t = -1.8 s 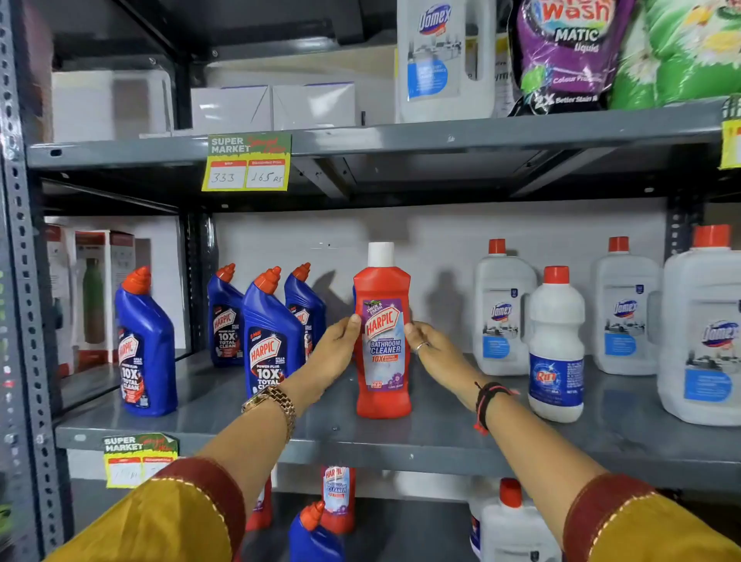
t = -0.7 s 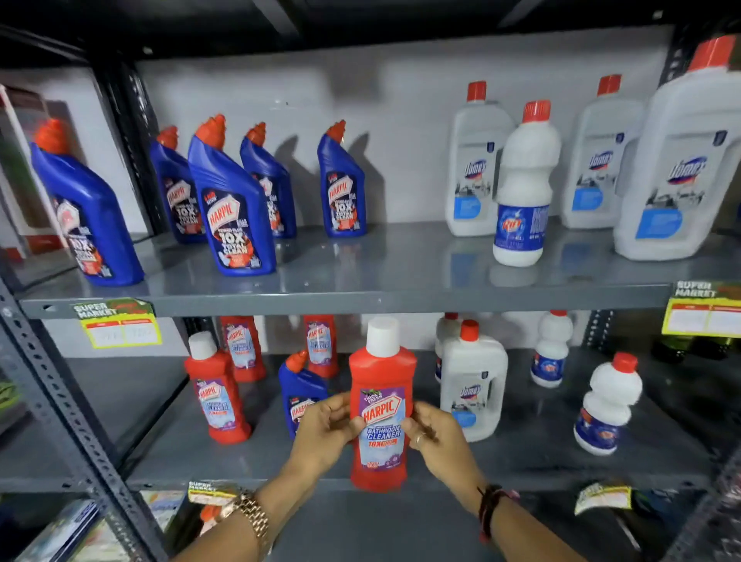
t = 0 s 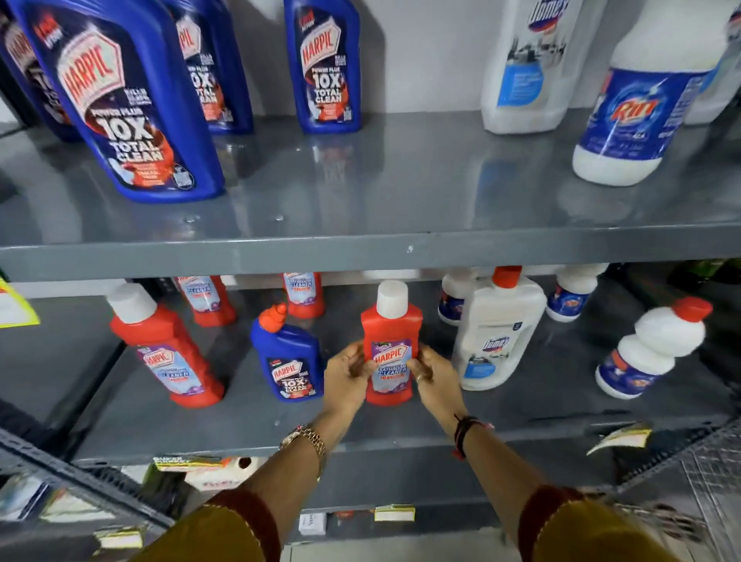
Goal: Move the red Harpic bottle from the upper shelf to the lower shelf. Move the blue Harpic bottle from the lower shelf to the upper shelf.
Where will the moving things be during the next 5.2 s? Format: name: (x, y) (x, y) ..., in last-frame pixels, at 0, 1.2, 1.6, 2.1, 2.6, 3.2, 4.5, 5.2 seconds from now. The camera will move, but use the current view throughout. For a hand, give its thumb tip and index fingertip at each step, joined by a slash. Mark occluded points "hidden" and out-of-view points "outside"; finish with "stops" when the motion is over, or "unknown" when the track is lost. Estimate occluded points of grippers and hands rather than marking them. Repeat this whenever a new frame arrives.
red Harpic bottle with white cap: (390, 349) (371, 375) stops
blue Harpic bottle with orange cap: (287, 357) (279, 381) (216, 362) (260, 23) (301, 58) (307, 59) (310, 56) (303, 48)
left hand: (377, 362)/(378, 341) (277, 399)/(274, 382) (221, 397)/(217, 345) (223, 71)/(227, 26) (277, 117)/(268, 74) (280, 142)/(282, 134) (276, 156)/(265, 123) (122, 367)/(98, 326)
right hand: (409, 360)/(401, 349) (298, 392)/(310, 370) (278, 385)/(268, 342) (295, 88)/(314, 46) (320, 95)/(344, 83) (326, 142)/(351, 125) (347, 145)/(365, 122) (368, 339)/(407, 292)

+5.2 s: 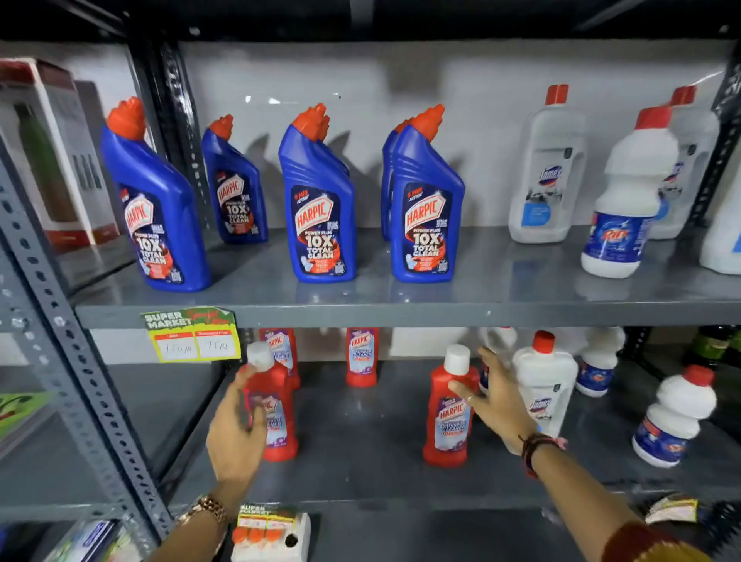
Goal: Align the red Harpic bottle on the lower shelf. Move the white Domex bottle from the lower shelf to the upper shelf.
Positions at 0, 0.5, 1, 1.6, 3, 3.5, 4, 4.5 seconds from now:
red Harpic bottle with white cap: (450, 410) (417, 403) (355, 398) (355, 394) (465, 409) stops
white Domex bottle with red cap: (544, 388) (544, 388) (544, 388) (544, 388) (574, 412) (646, 336) (569, 193) (547, 186)
left hand: (262, 401)/(253, 367) (279, 399)/(260, 376) (266, 399)/(257, 375) (274, 403)/(255, 388) (576, 419)/(542, 399) (633, 343)/(623, 310) (563, 167)/(549, 171) (539, 181)/(509, 173)
right hand: (447, 385)/(470, 352) (403, 394)/(419, 367) (344, 387)/(364, 360) (354, 391)/(373, 356) (581, 417)/(581, 418) (672, 336)/(668, 324) (599, 192)/(592, 190) (588, 220)/(577, 185)

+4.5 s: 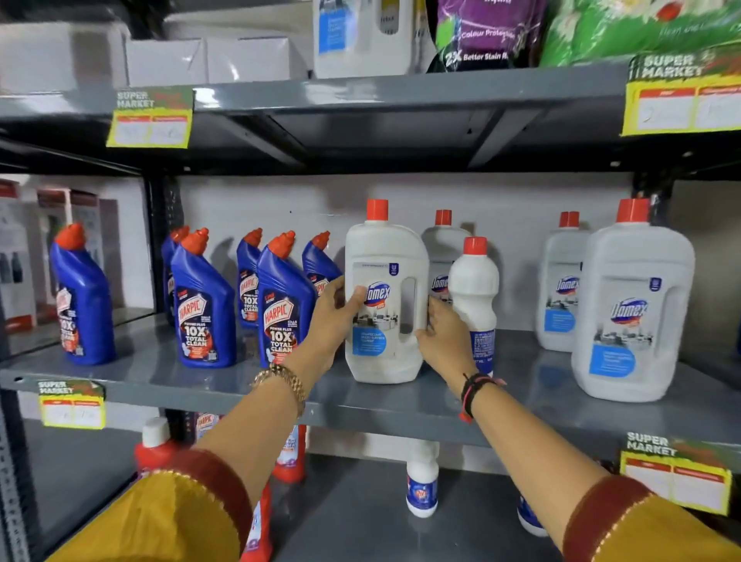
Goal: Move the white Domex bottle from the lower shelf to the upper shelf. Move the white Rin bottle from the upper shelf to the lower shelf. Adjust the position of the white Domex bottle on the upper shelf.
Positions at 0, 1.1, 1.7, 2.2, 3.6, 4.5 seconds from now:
white Domex bottle with red cap: (386, 298) (385, 295) (385, 295) (385, 295) (385, 295) (442, 300)
white Rin bottle with blue label: (474, 304) (486, 492) (433, 558) (433, 548) (444, 539) (444, 539)
left hand: (364, 294)/(356, 285) (372, 410)/(379, 397) (364, 406)/(377, 395) (366, 406)/(378, 394) (350, 370)/(356, 350) (417, 354)/(408, 342)
right hand: (425, 330)/(417, 298) (463, 491)/(474, 416) (408, 552)/(432, 509) (409, 540)/(437, 505) (466, 398)/(461, 374) (466, 342)/(464, 347)

